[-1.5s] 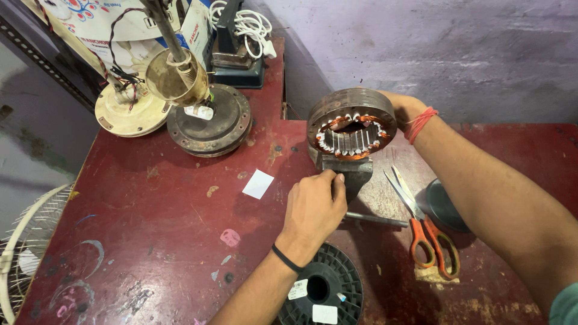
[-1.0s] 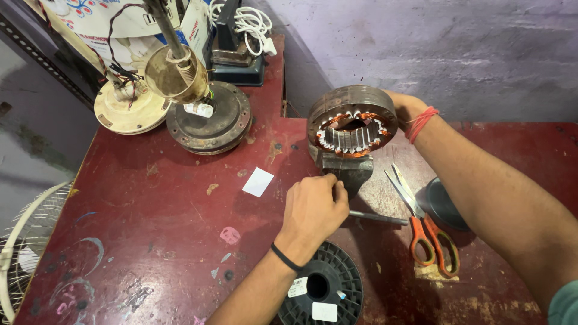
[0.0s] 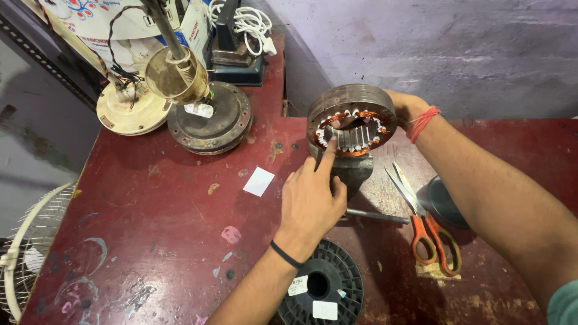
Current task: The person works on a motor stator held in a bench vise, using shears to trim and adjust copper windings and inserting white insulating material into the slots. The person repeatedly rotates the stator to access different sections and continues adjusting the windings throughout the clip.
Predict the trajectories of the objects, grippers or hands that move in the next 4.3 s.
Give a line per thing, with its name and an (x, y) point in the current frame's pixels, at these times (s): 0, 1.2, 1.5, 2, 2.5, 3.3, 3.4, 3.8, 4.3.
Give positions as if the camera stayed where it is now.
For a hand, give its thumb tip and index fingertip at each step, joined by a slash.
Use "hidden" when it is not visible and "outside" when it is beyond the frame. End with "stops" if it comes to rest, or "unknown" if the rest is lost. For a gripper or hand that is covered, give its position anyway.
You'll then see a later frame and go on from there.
thin copper wire strand: hidden (358, 169) (333, 156) (333, 153) (334, 154) (341, 258) (331, 300) (379, 205) (363, 197)
left hand: (337, 183)/(332, 137) (326, 161)/(313, 113) (332, 157)/(324, 121) (325, 153)/(328, 117) (329, 155)/(332, 120) (305, 141)/(330, 164) (318, 149)/(342, 171) (352, 196)/(363, 203) (372, 253)/(368, 239)
right hand: (345, 113)/(336, 107) (367, 175)/(373, 166) (339, 165)/(341, 154) (341, 163)/(341, 150) (338, 160)/(346, 149) (350, 274)/(353, 270) (339, 316)/(343, 313) (402, 218)/(404, 225) (365, 167)/(359, 169)

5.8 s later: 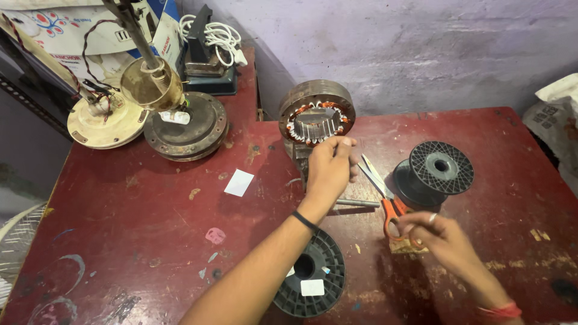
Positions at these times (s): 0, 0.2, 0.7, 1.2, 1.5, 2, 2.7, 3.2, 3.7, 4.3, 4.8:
orange-handled shears: (388, 200) (392, 201) (403, 216) (407, 194) (385, 197) (489, 152) (449, 77) (430, 58) (430, 9) (347, 231) (335, 204)
thin copper wire strand: (356, 146) (356, 148) (355, 149) (337, 143) (314, 133) (276, 124) (324, 165) hidden hidden hidden hidden
left hand: (348, 139)/(356, 146) (352, 148)/(355, 149) (347, 155)/(354, 150) (327, 148)/(336, 146) (305, 135)/(313, 140) (263, 114)/(263, 116) (328, 91)/(334, 114) (314, 90)/(315, 95) (303, 91)/(310, 100) (307, 89)/(312, 101) (308, 91)/(312, 102)
right hand: (404, 238)/(395, 223) (406, 229)/(409, 212) (427, 229)/(422, 205) (427, 213)/(403, 197) (403, 215)/(382, 208) (484, 184)/(486, 148) (448, 106)/(455, 74) (449, 77)/(426, 54) (435, 36)/(413, 15) (349, 240)/(337, 234) (321, 203)/(323, 218)

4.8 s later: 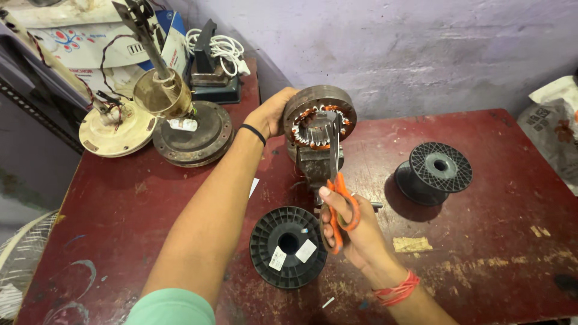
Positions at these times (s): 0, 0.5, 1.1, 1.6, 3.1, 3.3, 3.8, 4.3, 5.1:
orange-handled shears: (337, 188) (334, 181) (334, 165) (337, 154) (375, 173) (383, 175) stops
thin copper wire strand: hidden hidden hidden hidden (315, 197) (315, 196) (314, 192) (313, 170) (352, 185)
left hand: (307, 94)/(311, 103) (306, 95)/(310, 103) (306, 94)/(310, 103) (307, 95)/(310, 104) (307, 223)/(302, 225) (300, 213)/(296, 214) (313, 231)/(307, 234) (302, 189)/(302, 199) (343, 201)/(342, 167)
right hand: (324, 191)/(326, 206) (320, 186)/(323, 190) (319, 172)/(323, 179) (327, 147)/(327, 160) (379, 162)/(384, 156) (379, 159)/(383, 149) (328, 114)/(347, 95) (327, 119)/(352, 98) (371, 176)/(359, 186)

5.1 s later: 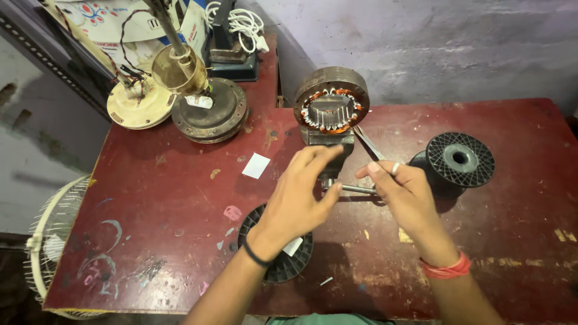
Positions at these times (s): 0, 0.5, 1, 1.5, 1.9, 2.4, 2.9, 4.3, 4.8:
thin copper wire strand: (352, 175) (366, 200) (325, 169) (318, 157) (310, 147) (309, 128) (310, 135) (324, 140) (319, 138)
left hand: (337, 192)/(339, 157) (357, 208)/(374, 179) (318, 167)/(322, 177) (309, 154)/(313, 164) (304, 148)/(303, 148) (288, 129)/(294, 130) (301, 142)/(305, 132) (308, 130)/(305, 135) (301, 125)/(299, 128)
right hand: (374, 168)/(360, 177) (380, 202)/(380, 224) (393, 184)/(389, 165) (331, 161)/(329, 159) (319, 151)/(319, 144) (324, 131)/(328, 128) (316, 132)/(321, 129) (341, 149)/(344, 144) (336, 150)/(339, 146)

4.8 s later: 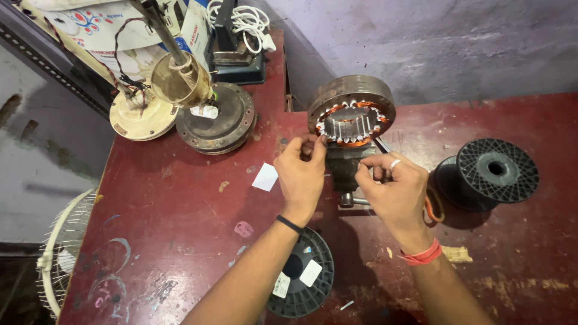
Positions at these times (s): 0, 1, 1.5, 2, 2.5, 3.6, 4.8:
thin copper wire strand: (341, 152) (338, 151) (325, 144) (335, 147) hidden hidden hidden
left hand: (321, 137)/(319, 140) (325, 149)/(323, 156) (314, 149)/(315, 142) (309, 148)/(308, 142) (294, 97)/(304, 106) (319, 101)/(329, 100) (318, 98)/(323, 105)
right hand: (362, 165)/(365, 161) (350, 154)/(354, 150) (336, 144)/(340, 140) (363, 148)/(365, 148) (407, 58)/(407, 58) (356, 91)/(350, 93) (359, 89)/(350, 87)

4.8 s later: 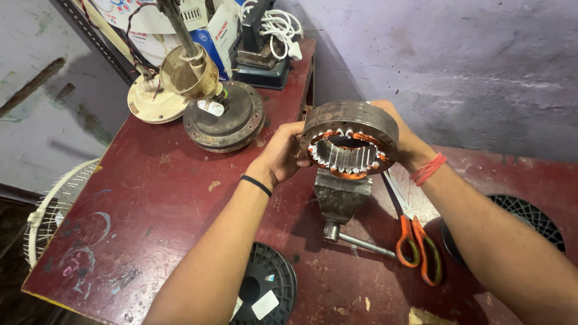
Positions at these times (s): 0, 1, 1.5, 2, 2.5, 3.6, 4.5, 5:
left hand: (311, 127)/(313, 134) (313, 125)/(317, 133) (311, 124)/(310, 132) (310, 124)/(310, 132) (310, 123)/(322, 129) (296, 147)/(324, 130) (299, 136)/(320, 132) (300, 137)/(320, 132)
right hand: (355, 127)/(347, 122) (347, 122)/(342, 127) (346, 123)/(338, 122) (349, 131)/(335, 127) (346, 133)/(333, 127) (346, 135)/(328, 128) (345, 128)/(334, 123) (341, 134)/(326, 125)

